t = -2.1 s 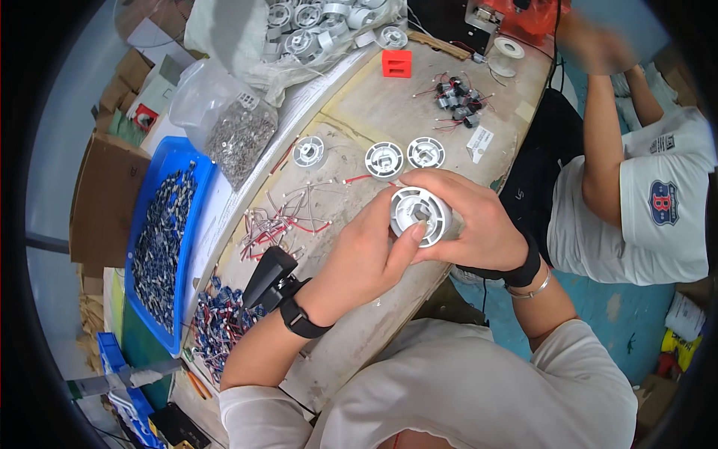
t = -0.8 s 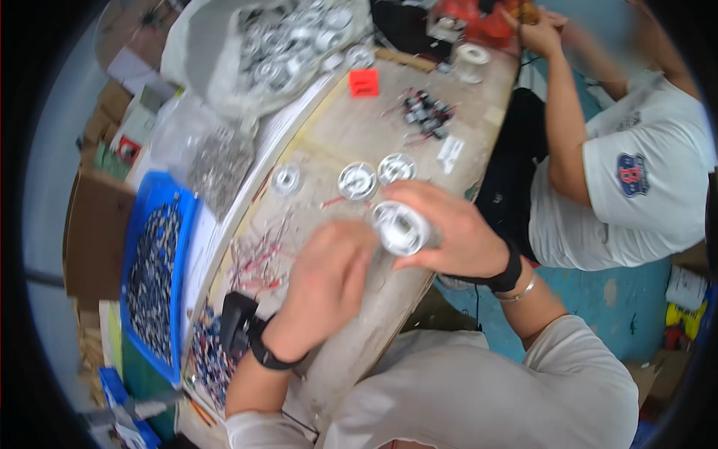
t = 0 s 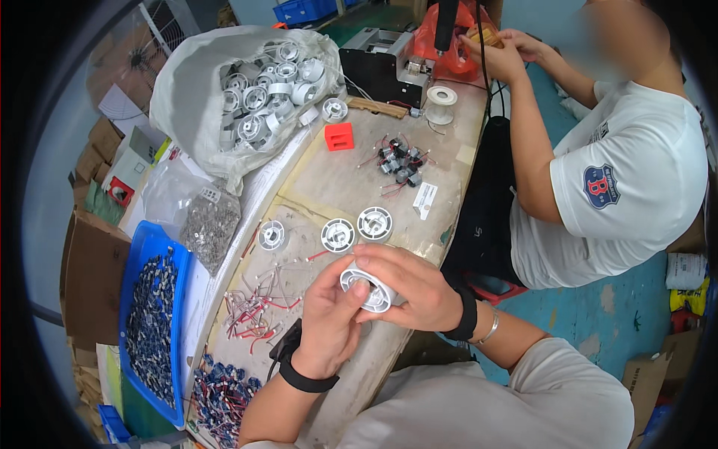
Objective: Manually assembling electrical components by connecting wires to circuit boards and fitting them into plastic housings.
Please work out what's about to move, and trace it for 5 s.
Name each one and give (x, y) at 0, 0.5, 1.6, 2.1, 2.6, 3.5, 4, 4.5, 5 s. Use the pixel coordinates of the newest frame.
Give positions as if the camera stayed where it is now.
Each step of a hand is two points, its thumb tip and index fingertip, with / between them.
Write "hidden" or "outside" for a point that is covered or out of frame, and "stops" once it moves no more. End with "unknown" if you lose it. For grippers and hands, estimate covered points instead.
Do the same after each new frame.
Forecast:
white round plastic housing: (368, 288) (376, 272) (352, 183) (347, 193) stops
white round plastic housing: (271, 235) (271, 235) (269, 236) (273, 237) (340, 266) (341, 294) (345, 297) (342, 285) (352, 278)
left hand: (360, 284)/(360, 252) (358, 284)/(343, 263) (267, 241)/(259, 227) (247, 231)/(267, 211) (311, 271)/(320, 247) (356, 289)/(344, 259) (348, 295)/(345, 268) (333, 292)/(313, 271) (334, 294)/(333, 286)
right hand: (364, 312)/(358, 262) (369, 302)/(361, 241) (351, 202)/(343, 164) (350, 210)/(332, 157) (342, 288)/(327, 232) (356, 303)/(327, 267) (357, 308)/(327, 270) (353, 292)/(328, 260) (364, 286)/(340, 254)

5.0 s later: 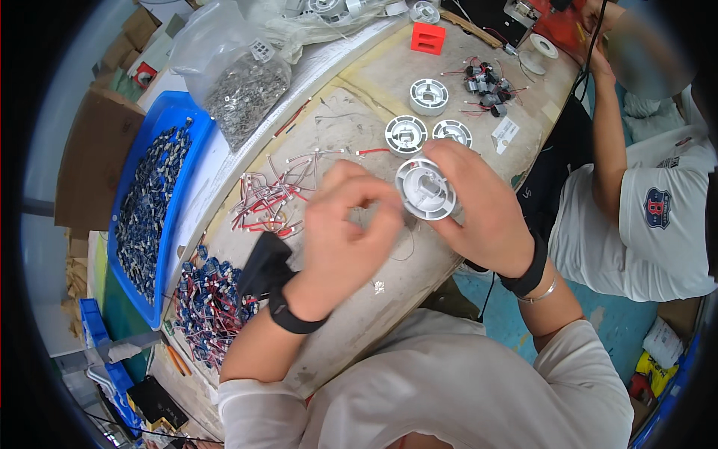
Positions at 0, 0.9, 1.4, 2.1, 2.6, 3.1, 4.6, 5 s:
white round plastic housing: (426, 189) (400, 94) (390, 100) stops
white round plastic housing: hidden hidden hidden (450, 122) (471, 157) (447, 156) (364, 105) (359, 116)
left hand: (394, 202)/(398, 192) (333, 77)/(338, 74) (338, 10)/outside (378, 88)/(443, 89) (417, 113)/(462, 125) (414, 128)/(455, 134) (366, 108)/(348, 81) outside
right hand: (430, 204)/(424, 153) (415, 115)/(404, 74) (421, 112)/(409, 74) (484, 137)/(483, 94) (462, 177)/(466, 145) (449, 184)/(453, 165) (453, 209)/(451, 177) (437, 164)/(434, 126)

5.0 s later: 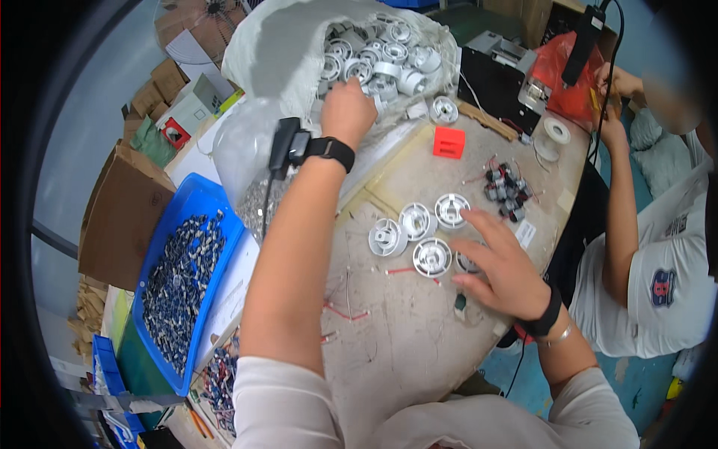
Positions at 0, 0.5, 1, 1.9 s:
white round plastic housing: hidden hidden (472, 200) (476, 334)
left hand: (370, 98)/(355, 91) (362, 106)/(354, 102) (422, 186)/(452, 177) (429, 337)/(449, 334)
right hand: (462, 280)/(459, 248) (482, 284)/(483, 259) (510, 263)/(519, 243) (487, 324)/(498, 317)

